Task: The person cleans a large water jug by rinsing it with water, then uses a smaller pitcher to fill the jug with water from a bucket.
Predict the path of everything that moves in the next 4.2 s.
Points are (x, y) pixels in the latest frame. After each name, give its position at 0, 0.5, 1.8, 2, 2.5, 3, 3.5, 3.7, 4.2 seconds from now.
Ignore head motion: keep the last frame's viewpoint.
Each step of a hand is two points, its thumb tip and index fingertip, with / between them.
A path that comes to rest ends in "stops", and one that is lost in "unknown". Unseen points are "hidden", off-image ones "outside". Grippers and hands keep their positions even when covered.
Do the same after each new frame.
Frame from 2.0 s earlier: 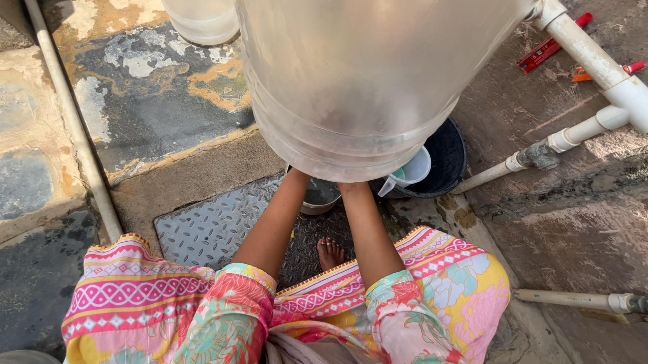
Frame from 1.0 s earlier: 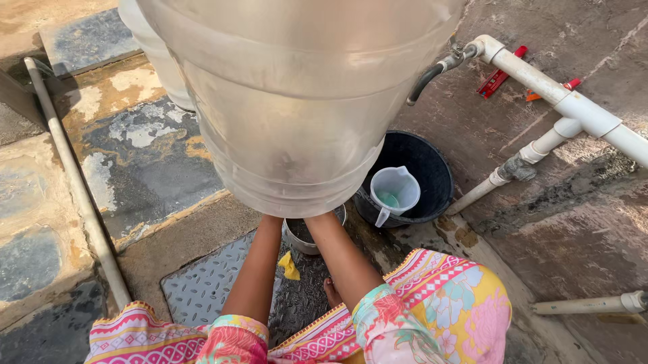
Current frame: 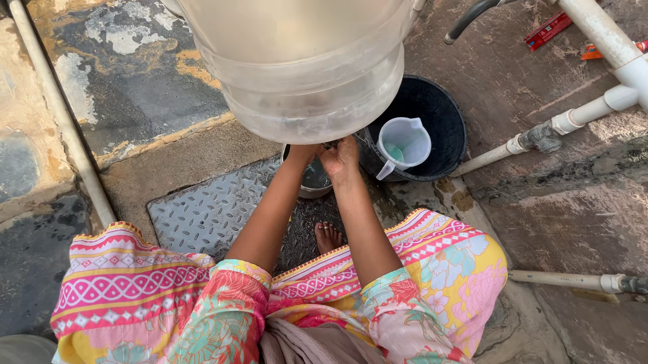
large clear water jug with blue lettering: (304, 56) (170, 51) (190, 131) (195, 126) (197, 116) (205, 107) (208, 102) (199, 110) (209, 134)
small white plastic pitcher: (404, 144) (404, 144) (404, 144) (404, 144) (404, 144) (401, 137) (380, 134) (393, 128) (392, 103)
left hand: (325, 126)/(322, 111) (308, 73)/(318, 70) (220, 99)/(161, 77) (217, 99)/(168, 74) (211, 99)/(167, 74) (221, 104)/(187, 75) (231, 107)/(200, 76) (223, 100)/(187, 67) (205, 76)/(192, 59)
right hand: (339, 124)/(335, 122) (344, 120)/(327, 125) outside outside (416, 171)/(401, 159) (397, 160)/(405, 151) (376, 154)/(383, 152) (389, 136)/(401, 134) (407, 106)/(418, 97)

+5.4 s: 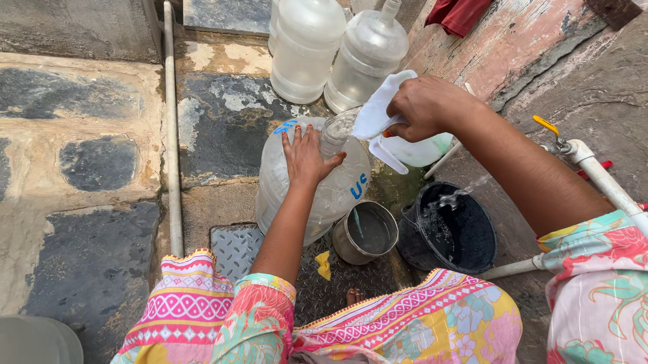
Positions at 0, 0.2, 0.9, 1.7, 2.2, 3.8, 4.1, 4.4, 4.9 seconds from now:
large clear water jug with blue lettering: (312, 180) (313, 181) (313, 172) (313, 165) (309, 160) (293, 121) (308, 125) (311, 116) (364, 113)
small white plastic pitcher: (403, 123) (400, 122) (407, 125) (464, 203) (453, 233) stops
left hand: (344, 157)/(313, 132) (343, 157)/(313, 132) (309, 161)/(282, 136) (297, 157)/(279, 137) (287, 156)/(271, 136) (212, 203)/(222, 183) (237, 195)/(248, 190) (233, 196)/(241, 183) (229, 154)/(214, 148)
right hand: (396, 132)/(400, 121) (391, 134)/(393, 122) (396, 146)/(404, 135) (448, 216)/(463, 215) (507, 138)/(526, 118) unknown

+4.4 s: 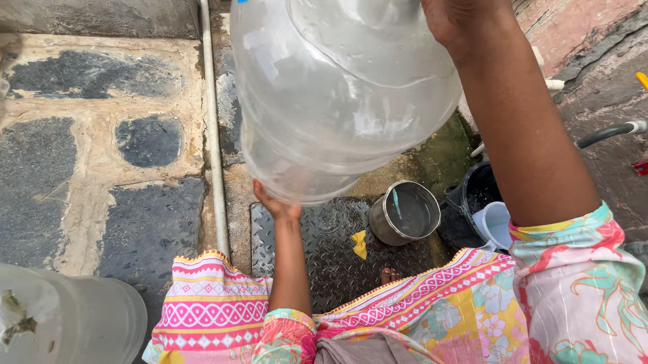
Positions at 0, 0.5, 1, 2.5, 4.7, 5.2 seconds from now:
large clear water jug with blue lettering: (339, 96) (392, 97) (337, 124) (328, 171) (437, 95) (422, 84)
left hand: (259, 182)/(268, 166) (250, 141)/(238, 134) (259, 105)/(234, 83) (241, 110)/(233, 139) unknown

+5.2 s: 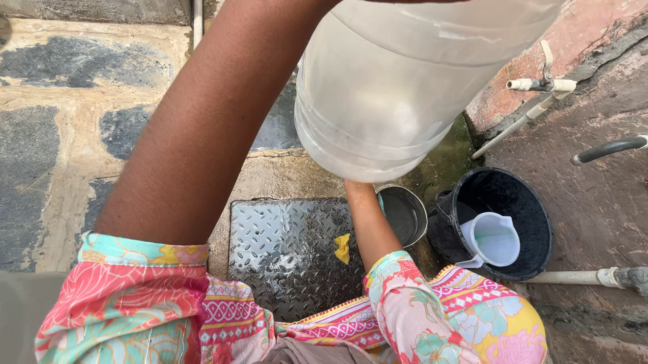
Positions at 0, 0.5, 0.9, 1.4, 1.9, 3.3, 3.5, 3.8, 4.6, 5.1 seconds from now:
large clear water jug with blue lettering: (405, 76) (415, 81) (347, 62) (372, 67) (385, 53) (415, 113) (439, 112) (440, 82) (435, 94) (423, 98)
right hand: (369, 117)/(358, 105) (377, 128)/(365, 116) (346, 117)/(336, 109) (342, 128)/(331, 119) (346, 100)/(335, 91) (444, 170)/(433, 159) (453, 155)/(442, 144) (435, 154)/(425, 146) (446, 164)/(435, 155) (457, 162)/(446, 153)

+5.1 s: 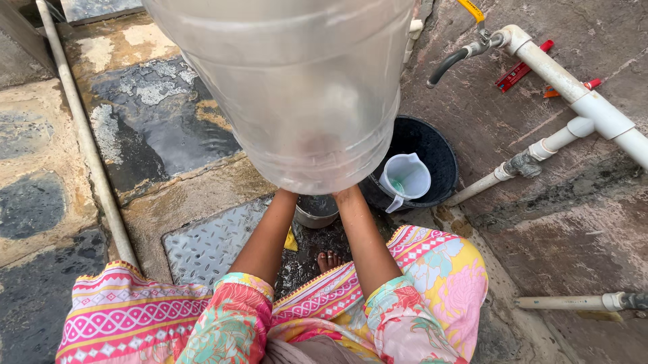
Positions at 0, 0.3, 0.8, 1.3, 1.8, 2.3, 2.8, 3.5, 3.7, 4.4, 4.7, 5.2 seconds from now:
large clear water jug with blue lettering: (299, 86) (254, 81) (196, 159) (163, 145) (171, 125) (177, 139) (191, 145) (237, 125) (236, 128) (222, 163) (222, 168) (221, 169)
small white plastic pitcher: (405, 178) (405, 178) (405, 178) (405, 178) (405, 178) (405, 178) (406, 176) (397, 182) (385, 172) (360, 99) (263, 88) (226, 64)
left hand: (295, 136)/(307, 125) (317, 123)/(320, 115) (217, 135)/(276, 132) (174, 109)/(150, 96) (151, 113)/(131, 107) (160, 121)/(140, 109) (201, 120)/(178, 105) (273, 112)/(258, 97) (275, 115)/(256, 94) (247, 127)/(224, 110) (238, 130)/(206, 113) (237, 128)/(205, 114)
right hand: (345, 131)/(337, 127) (355, 105)/(356, 107) (193, 110)/(206, 99) (273, 126)/(272, 123) (303, 161)/(304, 158) (310, 164)/(307, 163) (391, 204)/(405, 198) (383, 192)/(383, 194) (384, 187)/(383, 188) (363, 121)/(371, 112) (269, 117)/(286, 106) (246, 108)/(256, 96)

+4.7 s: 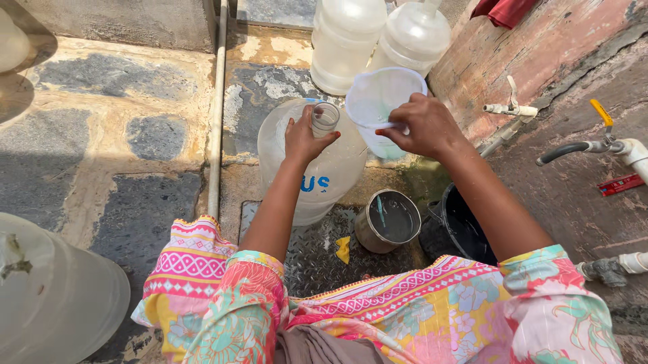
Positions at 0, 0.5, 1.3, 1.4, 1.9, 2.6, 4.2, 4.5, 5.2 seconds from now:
large clear water jug with blue lettering: (311, 162) (308, 163) (310, 161) (310, 161) (310, 159) (311, 149) (332, 110) (330, 130) (311, 104)
small white plastic pitcher: (386, 109) (357, 79) (376, 82) (376, 76) (369, 66) (471, 239) (477, 229) stops
left hand: (340, 136)/(319, 112) (337, 134)/(316, 113) (337, 146)/(301, 114) (338, 145)/(302, 114) (332, 145)/(303, 113) (272, 136)/(258, 133) (216, 153)/(221, 144) (243, 87)/(225, 106) (233, 82)/(219, 72)
right hand: (381, 135)/(399, 132) (362, 120)/(374, 114) (369, 117)/(377, 115) (370, 116)/(378, 112) (360, 103)/(364, 107) (452, 217)/(478, 225) (489, 41)/(483, 48) (467, 121)/(445, 150) (426, 151)/(408, 157)

